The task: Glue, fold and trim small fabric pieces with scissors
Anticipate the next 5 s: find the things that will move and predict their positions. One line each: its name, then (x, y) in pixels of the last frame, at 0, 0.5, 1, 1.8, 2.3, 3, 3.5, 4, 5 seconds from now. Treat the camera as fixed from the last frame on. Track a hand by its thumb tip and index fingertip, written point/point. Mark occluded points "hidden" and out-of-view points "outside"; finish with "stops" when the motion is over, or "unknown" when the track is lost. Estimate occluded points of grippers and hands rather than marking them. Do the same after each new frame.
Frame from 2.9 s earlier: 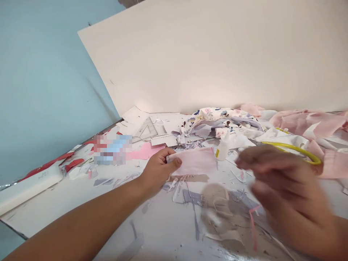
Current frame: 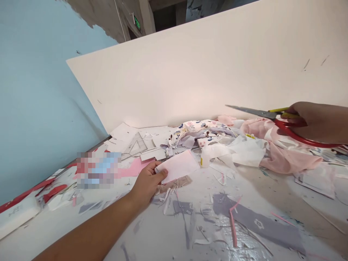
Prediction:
small rectangular fabric piece, pink with purple floral reverse: (177, 166) (177, 164) (166, 155) (189, 183) (190, 183) (189, 183) (188, 178) (187, 175) (172, 165)
scissors with red and yellow handles: (282, 120) (238, 159) (212, 166) (223, 161) (216, 164) (222, 163) (220, 167) (216, 167) (211, 180)
left hand: (168, 169)/(165, 165) (166, 167)/(164, 163) (158, 160)/(155, 158) (174, 176)/(173, 179) (173, 175)/(169, 182) (172, 174)/(168, 181) (174, 177)/(173, 176) (177, 180)/(171, 175) (169, 174)/(167, 165)
right hand: (275, 129)/(292, 127) (237, 168)/(231, 178) (204, 172)/(219, 180) (209, 171)/(210, 169) (205, 173)/(207, 171) (206, 170)/(209, 171) (211, 179)/(217, 178) (206, 176)/(212, 176) (205, 189)/(215, 184)

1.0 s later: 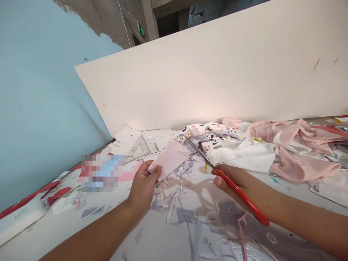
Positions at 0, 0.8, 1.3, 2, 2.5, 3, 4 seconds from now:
small rectangular fabric piece, pink with purple floral reverse: (169, 159) (194, 190) (194, 190) (194, 190) (193, 184) (191, 181) (175, 170)
scissors with red and yellow handles: (217, 173) (230, 168) (223, 171) (229, 170) (226, 173) (223, 174) (218, 187)
left hand: (161, 165)/(158, 162) (178, 182)/(176, 185) (176, 181)/(173, 188) (175, 179)/(171, 187) (177, 183)/(176, 182) (181, 186)/(175, 180) (172, 179)/(171, 170)
right hand: (210, 179)/(226, 187) (214, 178)/(215, 175) (211, 180)/(213, 178) (212, 177)/(215, 178) (216, 186)/(223, 185) (211, 182)/(218, 183) (211, 196)/(222, 191)

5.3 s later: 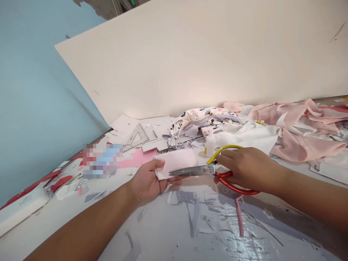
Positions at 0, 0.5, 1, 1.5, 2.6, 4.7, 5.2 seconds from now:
small rectangular fabric piece, pink with purple floral reverse: (176, 163) (166, 157) (182, 173) (191, 174) (179, 160) (194, 192) (176, 158)
scissors with red and yellow handles: (214, 170) (224, 159) (223, 155) (221, 150) (221, 156) (242, 185) (227, 148)
left hand: (167, 163)/(179, 162) (155, 156)/(166, 151) (167, 170)/(175, 170) (179, 174)/(185, 174) (169, 174)/(176, 162) (166, 201)/(191, 183) (167, 170)/(174, 158)
right hand: (218, 172)/(225, 168) (229, 159)/(232, 156) unknown

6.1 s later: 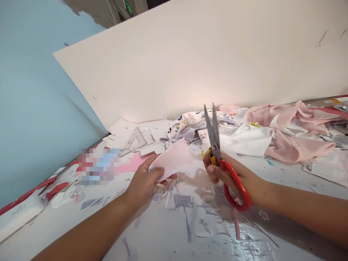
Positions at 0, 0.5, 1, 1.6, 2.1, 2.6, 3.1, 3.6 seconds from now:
small rectangular fabric piece, pink with purple floral reverse: (171, 159) (171, 160) (157, 145) (160, 147) (161, 150) (160, 148) stops
scissors with red and yellow handles: (220, 159) (213, 160) (212, 163) (210, 166) stops
left hand: (165, 169)/(164, 156) (164, 170)/(165, 157) (153, 158)/(147, 146) (154, 159)/(149, 148) (154, 160)/(150, 149) (152, 158)/(149, 149) stops
right hand: (207, 164)/(208, 166) (215, 164)/(216, 173) unknown

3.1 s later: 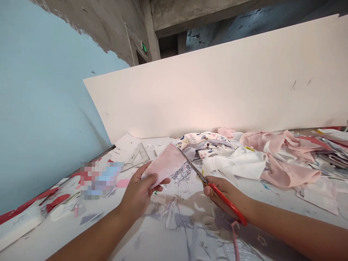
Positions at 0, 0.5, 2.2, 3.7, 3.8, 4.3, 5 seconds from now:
small rectangular fabric piece, pink with purple floral reverse: (165, 164) (165, 164) (170, 169) (170, 170) (170, 170) (170, 170) (172, 172)
left hand: (157, 173)/(153, 163) (157, 173)/(155, 163) (162, 178)/(162, 167) (162, 179)/(162, 169) (163, 178)/(162, 168) (163, 179)/(163, 168) (165, 180)/(164, 172)
right hand: (199, 187)/(213, 194) (199, 190)/(210, 194) (209, 192)/(208, 198) (200, 190)/(214, 198) (199, 190)/(214, 198) (199, 191)/(213, 197) (210, 198)/(209, 199)

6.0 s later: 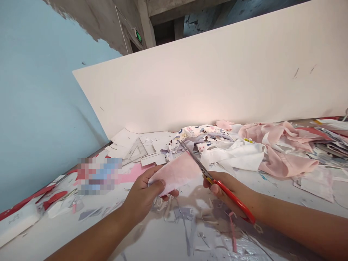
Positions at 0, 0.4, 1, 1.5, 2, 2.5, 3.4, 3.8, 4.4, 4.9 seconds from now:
small rectangular fabric piece, pink with purple floral reverse: (176, 173) (177, 174) (171, 172) (130, 155) (173, 165) (203, 180) (235, 190) (226, 207) (203, 184) (205, 188)
scissors with red and yellow handles: (212, 181) (211, 180) (211, 175) (211, 184) (215, 169) (236, 160) (260, 157) (246, 159) (237, 167) (240, 170)
left hand: (167, 179)/(167, 167) (168, 180)/(167, 166) (159, 170)/(163, 164) (124, 153)/(126, 151) (165, 162)/(163, 157) (185, 181)/(180, 168) (214, 198)/(227, 185) (209, 199)/(205, 178) (191, 184)/(187, 184) (195, 191)/(190, 192)
right hand: (210, 184)/(210, 192) (207, 185)/(212, 193) (206, 177)/(217, 188) (201, 191)/(213, 195) (212, 173)/(217, 189) (220, 172)/(226, 178) (234, 172)/(250, 173) (239, 189)/(248, 180) (233, 193)/(234, 182) (223, 189)/(236, 184)

